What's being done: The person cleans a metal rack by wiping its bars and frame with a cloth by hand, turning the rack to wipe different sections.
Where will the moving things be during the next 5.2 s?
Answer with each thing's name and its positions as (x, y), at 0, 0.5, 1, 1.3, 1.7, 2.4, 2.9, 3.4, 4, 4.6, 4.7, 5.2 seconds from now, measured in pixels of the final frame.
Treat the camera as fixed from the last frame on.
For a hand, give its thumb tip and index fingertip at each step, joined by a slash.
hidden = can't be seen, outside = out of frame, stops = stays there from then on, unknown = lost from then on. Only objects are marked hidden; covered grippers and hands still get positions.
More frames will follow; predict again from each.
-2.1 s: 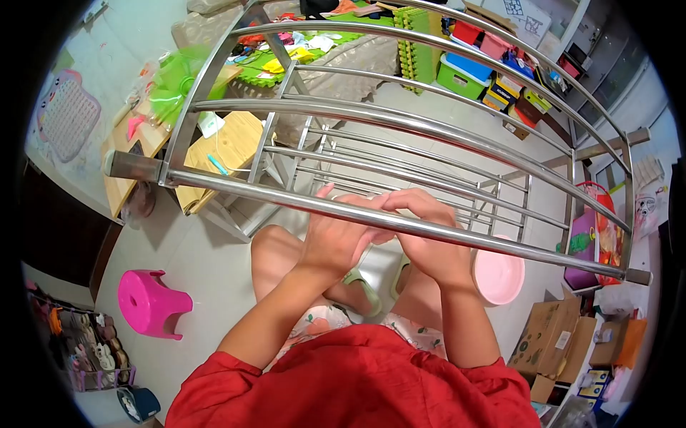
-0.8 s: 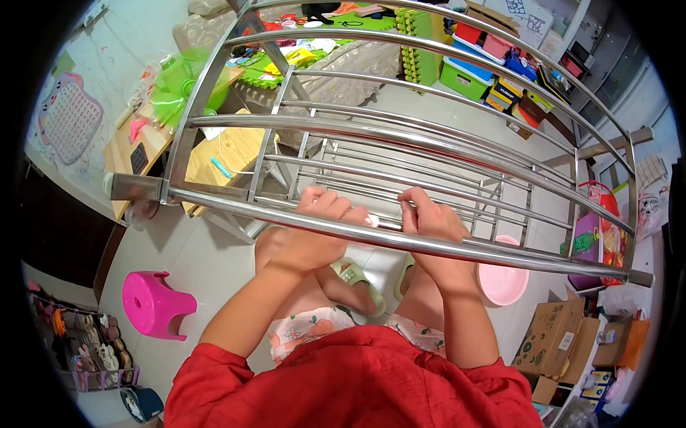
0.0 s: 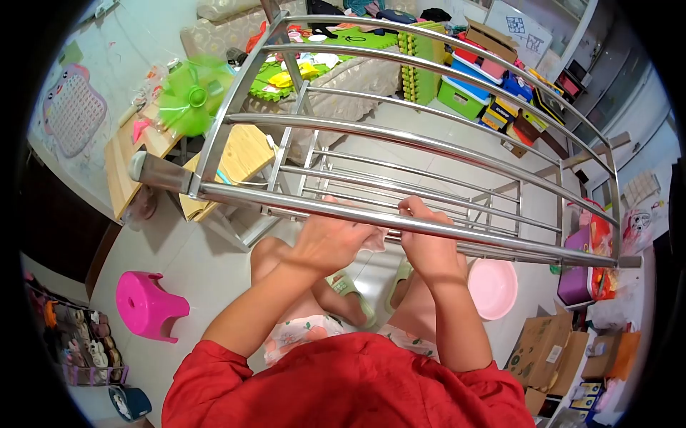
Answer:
stainless steel rack: (418, 155) (419, 124) (414, 115) (411, 113) (408, 112) (405, 106) (408, 105) stops
small pale pink cloth: (372, 241) (389, 212) (368, 186) (360, 182) (365, 182) (339, 175) (338, 171) (352, 175) (331, 167) (317, 160) (314, 158) (355, 159)
left hand: (368, 237)/(370, 228) (389, 207)/(390, 193) (395, 196)/(393, 182) (360, 190)/(373, 175) (370, 192)/(381, 174) (341, 183)/(357, 164) (336, 180)/(352, 157) (358, 186)/(365, 162) (349, 180)/(352, 152) (308, 166)/(317, 140) (304, 169)/(312, 142) (353, 176)/(354, 146)
right hand: (409, 219)/(406, 209) (406, 187)/(402, 179) (405, 176)/(403, 167) (403, 179)/(401, 164) (406, 176)/(401, 159) (393, 168)/(389, 156) (382, 160)/(379, 154) (382, 164)/(382, 158) (383, 163)/(376, 149) (376, 159)/(371, 148) (376, 159)/(371, 149) (380, 156)/(378, 142)

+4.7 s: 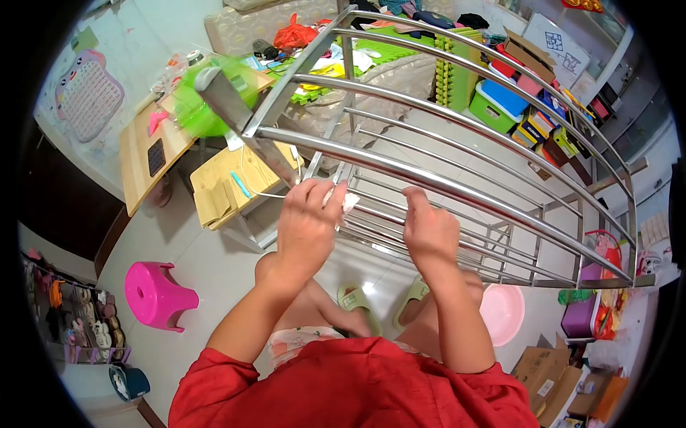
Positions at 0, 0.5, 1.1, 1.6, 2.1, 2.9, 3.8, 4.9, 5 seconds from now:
stainless steel rack: (450, 141) (453, 144) (455, 146) (455, 144) (460, 149) (466, 150) (462, 154) stops
small pale pink cloth: (343, 203) (389, 211) (374, 204) (353, 257) (336, 207) (335, 196) (329, 197) (371, 215) (383, 220)
left hand: (331, 212)/(343, 186) (383, 228)/(389, 197) (361, 213)/(379, 193) (329, 242)/(334, 235) (304, 202)/(324, 191) (315, 189)/(329, 180) (313, 188)/(327, 179) (344, 201)/(366, 193) (359, 205)/(380, 198)
right hand: (410, 206)/(406, 194) (414, 203)/(414, 187) (411, 203)/(411, 187) (414, 199)/(413, 180) (412, 200)/(409, 188) (428, 210)/(438, 226) stops

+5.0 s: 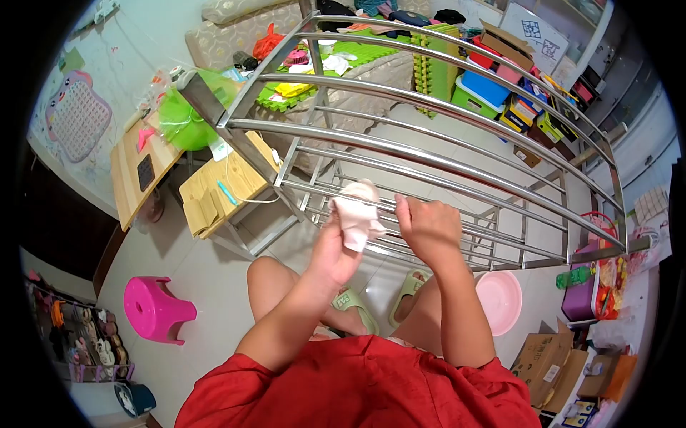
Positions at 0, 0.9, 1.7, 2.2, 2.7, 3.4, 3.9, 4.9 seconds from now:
stainless steel rack: (431, 144) (430, 147) (432, 147) (426, 144) (422, 139) (416, 138) (410, 142) (410, 155)
small pale pink cloth: (358, 214) (339, 205) (369, 240) (338, 195) (340, 192) (354, 208) (354, 174) (303, 190)
left hand: (334, 201)/(354, 193) (323, 195)/(332, 185) (366, 236)/(364, 214) (335, 195)/(332, 179) (330, 207)/(339, 180) (285, 183)/(280, 160) (295, 195)/(301, 171) (276, 187)/(297, 175)
right hand: (397, 199)/(408, 216) (397, 200)/(410, 218) (400, 208)/(415, 217) (390, 218)/(412, 227) (343, 202)/(345, 178) (354, 209)/(366, 202) (354, 177)/(363, 168) (301, 193)/(305, 179)

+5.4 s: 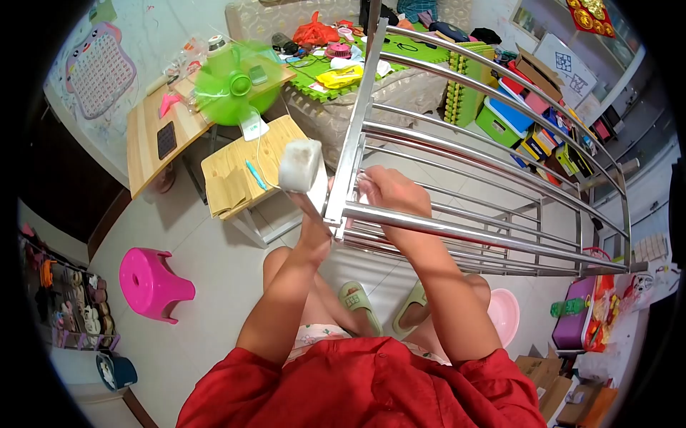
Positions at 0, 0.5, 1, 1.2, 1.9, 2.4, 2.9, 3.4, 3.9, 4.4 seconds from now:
stainless steel rack: (472, 173) (474, 178) (474, 177) (477, 179) (475, 178) (480, 170) (479, 175) (477, 162) (476, 173) (476, 203)
small pale pink cloth: (364, 186) (370, 191) (362, 188) (364, 190) (369, 193) (391, 194) (371, 195) (396, 191) (400, 199) (385, 218)
left hand: (341, 185)/(349, 174) (346, 183)/(357, 173) (346, 183)/(357, 173) (345, 184)/(354, 174) (346, 184)/(354, 174) (351, 183)/(360, 173) (351, 183)/(365, 175) (348, 182)/(364, 177) (351, 188)/(366, 179) (345, 213)/(360, 199)
right hand: (366, 186)/(374, 183) (370, 199)/(385, 195) (362, 199)/(374, 190) (369, 203)/(379, 191) (373, 206)/(382, 192) (394, 202)/(400, 198) (372, 203)/(383, 194) (398, 196)/(405, 194) (402, 206)/(411, 202) (380, 229)/(394, 220)

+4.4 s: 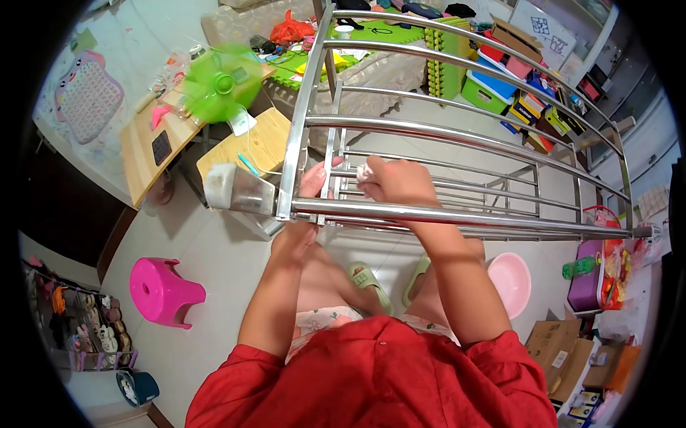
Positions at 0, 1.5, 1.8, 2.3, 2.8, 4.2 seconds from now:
stainless steel rack: (450, 144) (453, 129) (453, 120) (445, 125) (446, 119) (451, 118)
small pale pink cloth: (366, 173) (395, 159) (396, 154) (385, 152) (382, 156) (397, 145)
left hand: (324, 169)/(339, 159) (330, 147)/(347, 145) (331, 140)/(348, 139) (319, 143)/(337, 141) (279, 164)/(280, 162) (357, 148)/(363, 111)
right hand: (362, 185)/(375, 176) (390, 169)/(404, 168) (389, 165)/(404, 164) (378, 157)/(395, 164) (378, 156)/(390, 161) (396, 153)/(405, 153)

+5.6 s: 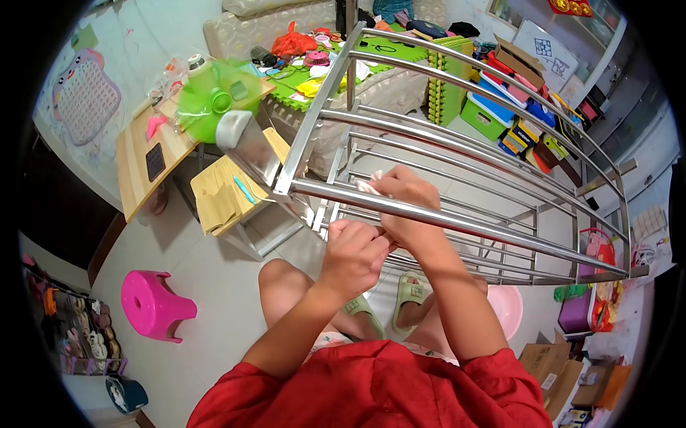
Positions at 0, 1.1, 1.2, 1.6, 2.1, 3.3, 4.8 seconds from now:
stainless steel rack: (459, 166) (461, 167) (460, 167) (462, 165) (469, 178) (464, 175) (463, 172)
small pale pink cloth: (369, 185) (364, 184) (352, 181) (369, 188) (388, 203) (346, 190) (344, 183)
right hand: (373, 191)/(368, 187) (365, 193)/(372, 194) (352, 188)/(361, 190) (371, 189)/(379, 192) (389, 198)/(394, 195) (348, 196)/(357, 194) (343, 189)/(345, 182)

